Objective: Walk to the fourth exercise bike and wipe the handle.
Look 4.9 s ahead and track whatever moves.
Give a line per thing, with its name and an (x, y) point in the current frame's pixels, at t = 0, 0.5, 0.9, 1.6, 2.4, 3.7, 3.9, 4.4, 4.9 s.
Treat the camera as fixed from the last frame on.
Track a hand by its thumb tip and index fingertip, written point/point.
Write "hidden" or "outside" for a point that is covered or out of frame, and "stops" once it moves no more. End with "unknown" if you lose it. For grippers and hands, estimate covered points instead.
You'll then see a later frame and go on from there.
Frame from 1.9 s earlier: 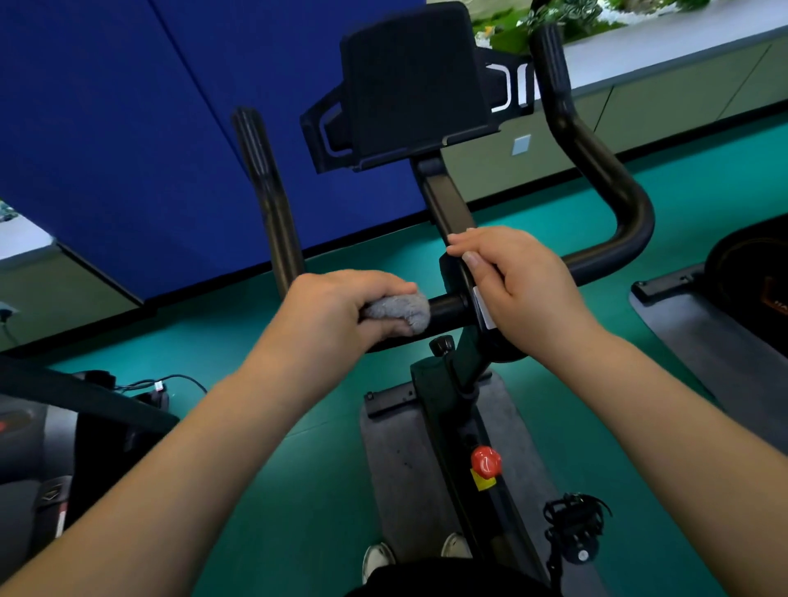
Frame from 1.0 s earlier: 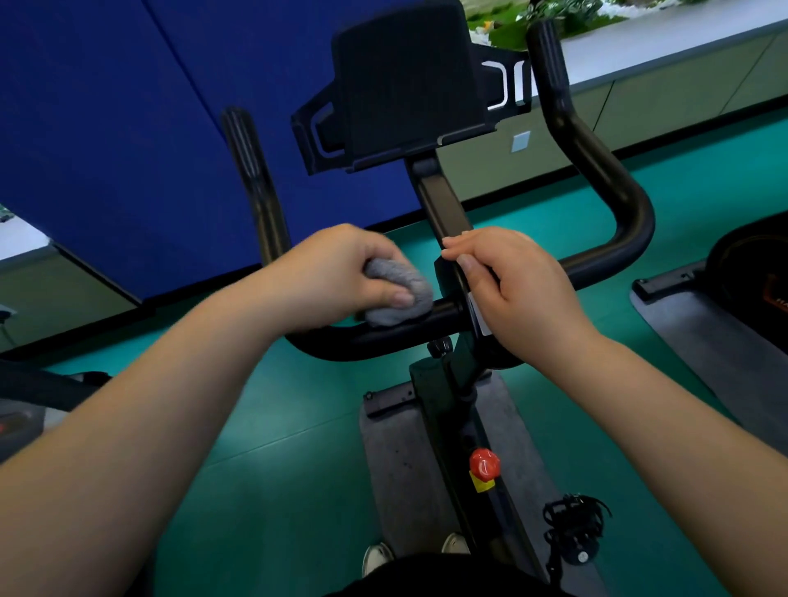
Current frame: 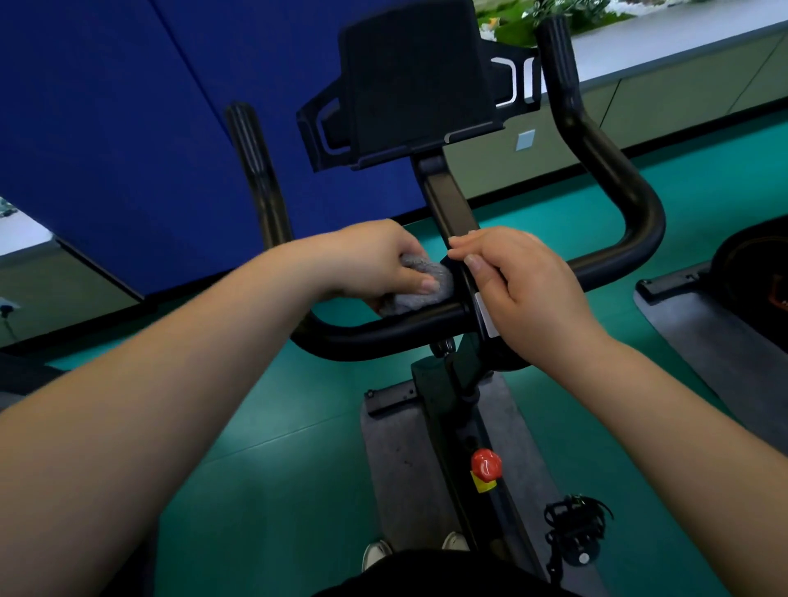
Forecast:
small grey towel: (419, 286) (347, 302) (334, 299) (329, 296) (366, 303) (421, 372) (445, 365) (417, 369) (319, 373)
left hand: (436, 286)/(427, 282) (362, 317)/(375, 304) (334, 317)/(363, 312) (318, 303)/(336, 305) (388, 305)/(388, 300) (432, 363)/(428, 352) (458, 350)/(452, 343) (425, 360)/(422, 356) (329, 362)/(325, 345)
right hand: (473, 256)/(453, 255) (468, 257)/(450, 259) (460, 249)/(450, 255) (455, 242)/(446, 248) (462, 244)/(450, 246) (478, 242)/(462, 243) (479, 240)/(463, 244) (477, 242)/(462, 245) (439, 262)/(426, 258)

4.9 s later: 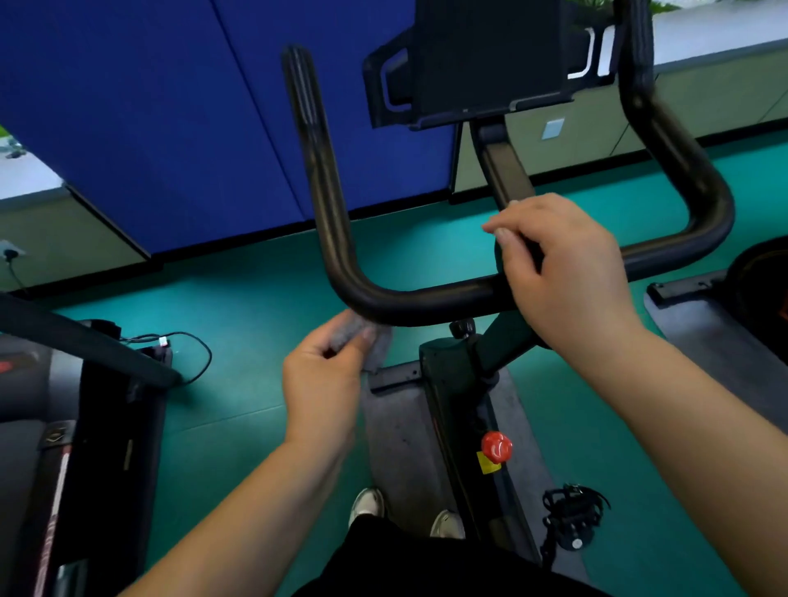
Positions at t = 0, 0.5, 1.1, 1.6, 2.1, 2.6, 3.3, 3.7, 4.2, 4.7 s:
small grey towel: (362, 337) (322, 286) (313, 227) (310, 210) (298, 147) (290, 89) (305, 121) (329, 83) (295, 101) (300, 186)
left hand: (372, 327)/(371, 309) (334, 275)/(342, 256) (326, 224)/(328, 203) (321, 207)/(328, 189) (309, 147)/(312, 125) (298, 77)/(308, 69) (290, 110)/(320, 105) (311, 82)/(323, 82) (274, 103)/(299, 76) (297, 199)/(311, 153)
right hand: (505, 232)/(489, 228) (425, 225)/(415, 214) (337, 220)/(327, 188) (331, 194)/(326, 163) (326, 178)/(326, 141) (321, 158)/(321, 113) (327, 154)/(318, 135) (363, 111)/(347, 87) (367, 115)/(345, 91) (354, 132)/(332, 107)

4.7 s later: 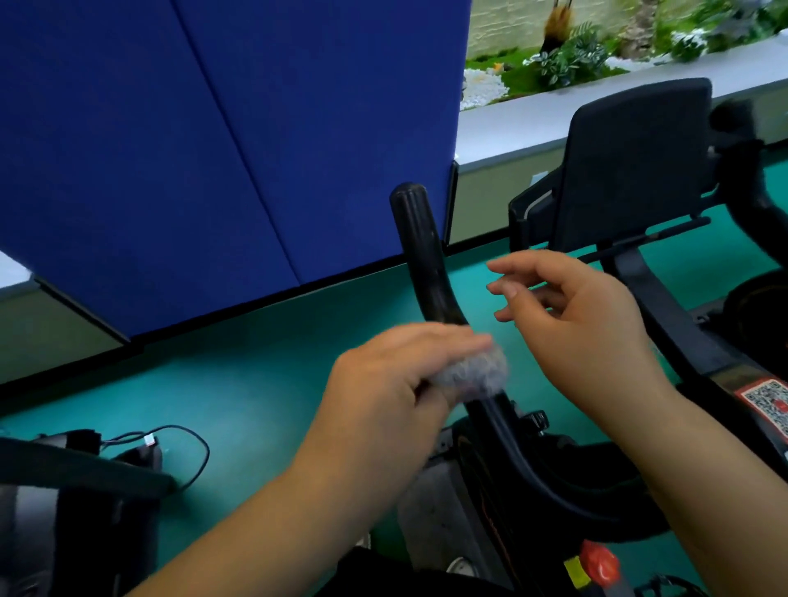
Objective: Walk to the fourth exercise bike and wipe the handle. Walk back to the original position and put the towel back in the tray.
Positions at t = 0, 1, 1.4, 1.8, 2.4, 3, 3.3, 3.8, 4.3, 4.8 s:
small grey towel: (472, 372) (238, 295) (327, 270) (376, 246) (426, 209) (529, 172) (570, 149) (650, 111) (767, 96) outside
left hand: (461, 383)/(490, 335) (191, 293)/(207, 283) (259, 271)/(269, 254) (311, 242)/(323, 231) (373, 191)/(392, 179) (475, 154)/(491, 144) (519, 132)/(535, 124) (595, 99)/(610, 93) (687, 85)/(699, 80) (748, 73)/(758, 68)
right hand: (507, 285)/(488, 265) (221, 288)/(228, 283) (315, 271)/(329, 263) (365, 244)/(379, 237) (413, 211)/(426, 210) (518, 174)/(527, 172) (560, 153)/(568, 149) (640, 113)/(650, 110) (753, 98)/(766, 96) outside

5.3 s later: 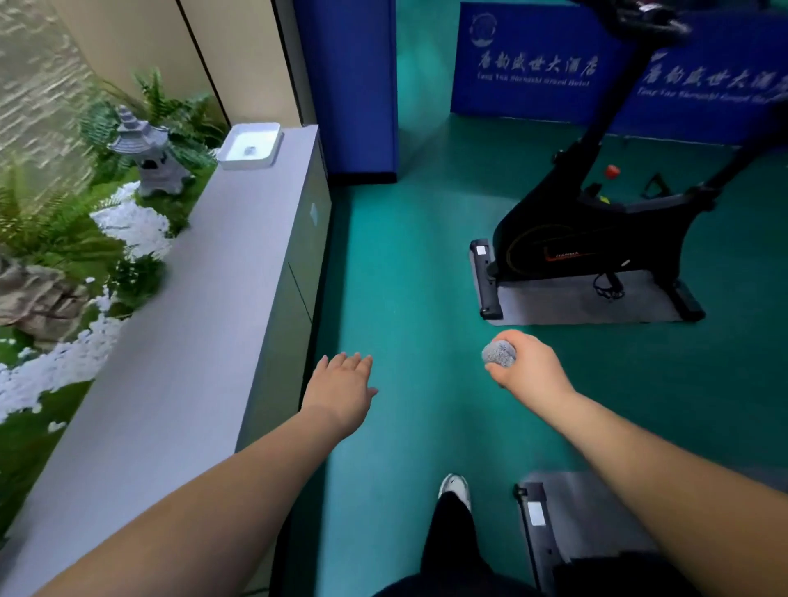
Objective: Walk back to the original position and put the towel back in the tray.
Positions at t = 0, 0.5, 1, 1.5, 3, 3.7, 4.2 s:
small grey towel: (499, 353) (477, 223) (430, 153) (394, 100) (250, 77) (248, 130) (250, 144)
left hand: (374, 381)/(368, 349) (384, 245)/(376, 226) (358, 175)/(354, 163) (340, 132)/(333, 126) (249, 109)/(235, 112) (249, 145)/(239, 150) (253, 158)/(240, 159)
right hand: (490, 367)/(493, 349) (472, 232)/(473, 222) (425, 160)/(426, 152) (391, 106)/(390, 101) (250, 80)/(247, 78) (243, 128)/(245, 133) (244, 144)/(235, 142)

